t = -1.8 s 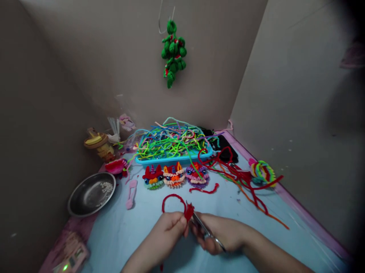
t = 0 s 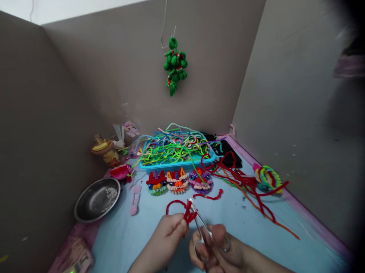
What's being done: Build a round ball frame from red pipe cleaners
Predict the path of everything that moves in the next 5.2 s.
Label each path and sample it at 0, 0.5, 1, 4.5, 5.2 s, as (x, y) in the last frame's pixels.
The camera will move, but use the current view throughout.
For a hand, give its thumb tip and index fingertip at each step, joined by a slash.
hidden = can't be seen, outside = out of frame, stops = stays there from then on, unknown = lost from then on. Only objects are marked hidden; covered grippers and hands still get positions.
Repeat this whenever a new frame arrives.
small silver scissors: (204, 228) (203, 228) (202, 227) hidden (242, 214)
bunch of red pipe cleaners: (189, 215) (188, 215) (187, 214) (176, 232) (190, 214)
left hand: (190, 218)/(181, 238) (188, 218)/(182, 238) (187, 216)/(183, 235) (176, 213)/(184, 219) (195, 220)/(193, 221)
right hand: (219, 230)/(206, 256) (220, 239)/(205, 256) (213, 232)/(204, 252) unknown

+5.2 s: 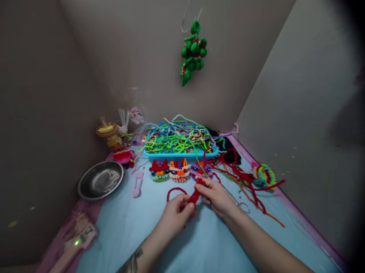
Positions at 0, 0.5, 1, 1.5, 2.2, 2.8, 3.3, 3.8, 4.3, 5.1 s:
bunch of red pipe cleaners: (193, 199) (188, 194) (195, 194) (195, 191) (188, 193) (194, 195) (191, 195) (178, 187) (184, 190) (189, 194)
left hand: (199, 203)/(196, 204) (193, 194)/(188, 201) (198, 198)/(195, 207) (196, 188)/(193, 193) (191, 191)/(188, 196) (196, 200)/(196, 204) (191, 194)/(189, 198) (177, 183)/(175, 187) (182, 186)/(180, 190) (189, 192)/(187, 193)
right hand: (194, 186)/(200, 192) (198, 186)/(197, 186) (197, 190)/(198, 192) (201, 192)/(198, 194) (195, 198)/(196, 195) (193, 195)/(196, 199) (190, 199)/(193, 200) (218, 176)/(217, 174) (197, 205)/(192, 196) (194, 203)/(197, 203)

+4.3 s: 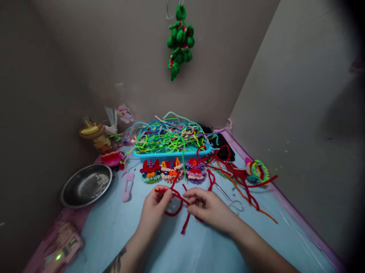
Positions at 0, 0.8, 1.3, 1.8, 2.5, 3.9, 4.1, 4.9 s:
bunch of red pipe cleaners: (174, 193) (179, 197) (169, 191) (158, 187) (172, 193) (186, 210) (187, 210) (180, 201)
left hand: (172, 189)/(170, 193) (179, 195)/(178, 195) (170, 188)/(170, 196) (161, 183)/(159, 189) (174, 190)/(173, 198) (191, 209)/(187, 220) (191, 209)/(189, 219) (182, 199)/(180, 204)
right hand: (187, 209)/(183, 198) (184, 206)/(187, 206) (200, 182)/(196, 187) (185, 237)/(181, 235) (184, 231)/(173, 231) (189, 200)/(187, 202) (188, 199)/(188, 202) (182, 201)/(184, 202)

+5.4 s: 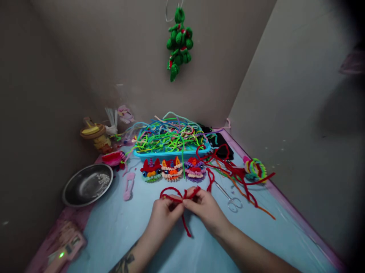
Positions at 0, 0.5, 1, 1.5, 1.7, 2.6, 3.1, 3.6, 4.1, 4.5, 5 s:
bunch of red pipe cleaners: (182, 202) (184, 201) (181, 200) (182, 205) (182, 206) (183, 210) (184, 210) (184, 209) (186, 207) (184, 202) (184, 201)
left hand: (185, 204)/(187, 209) (186, 204)/(188, 205) (183, 201)/(178, 208) (185, 206)/(182, 210) (185, 206)/(182, 208) (187, 213)/(182, 213) (188, 210)/(180, 215) (185, 208)/(181, 213) (184, 210)/(186, 217) (183, 207)/(185, 212) (183, 202)/(184, 210)
right hand: (183, 201)/(188, 199) (183, 198)/(187, 199) (193, 199)/(189, 191) (191, 207)/(183, 204) (192, 207)/(182, 204) (192, 211)/(183, 210) (191, 212)/(183, 210) (191, 207)/(185, 209) (188, 203)/(192, 211) (186, 199)/(188, 207) (185, 199)/(189, 205)

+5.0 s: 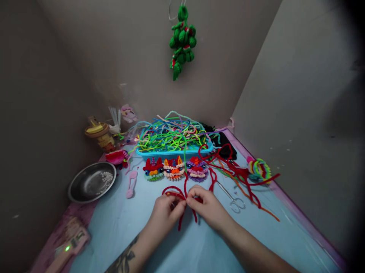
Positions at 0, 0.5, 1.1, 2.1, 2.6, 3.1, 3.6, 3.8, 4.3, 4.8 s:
left hand: (185, 201)/(185, 209) (187, 202)/(189, 207) (189, 205)/(182, 191) (179, 191)/(174, 189) (181, 198)/(181, 195) (180, 204)/(186, 202) (180, 199)/(184, 202) (181, 197)/(181, 206) (183, 195)/(180, 201) (180, 200)/(185, 193)

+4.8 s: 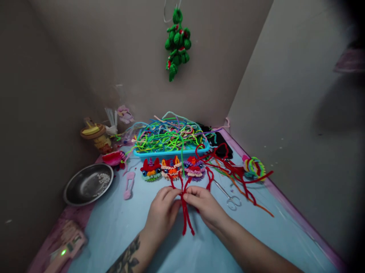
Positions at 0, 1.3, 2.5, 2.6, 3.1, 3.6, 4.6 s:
left hand: (177, 199)/(182, 192) (186, 201)/(182, 193) (185, 200)/(182, 204) stops
right hand: (182, 195)/(188, 201) (183, 197)/(187, 201) (184, 199)/(188, 203) (184, 198)/(188, 202) (185, 198)/(186, 202) (185, 196)/(188, 200) (188, 189)/(186, 191)

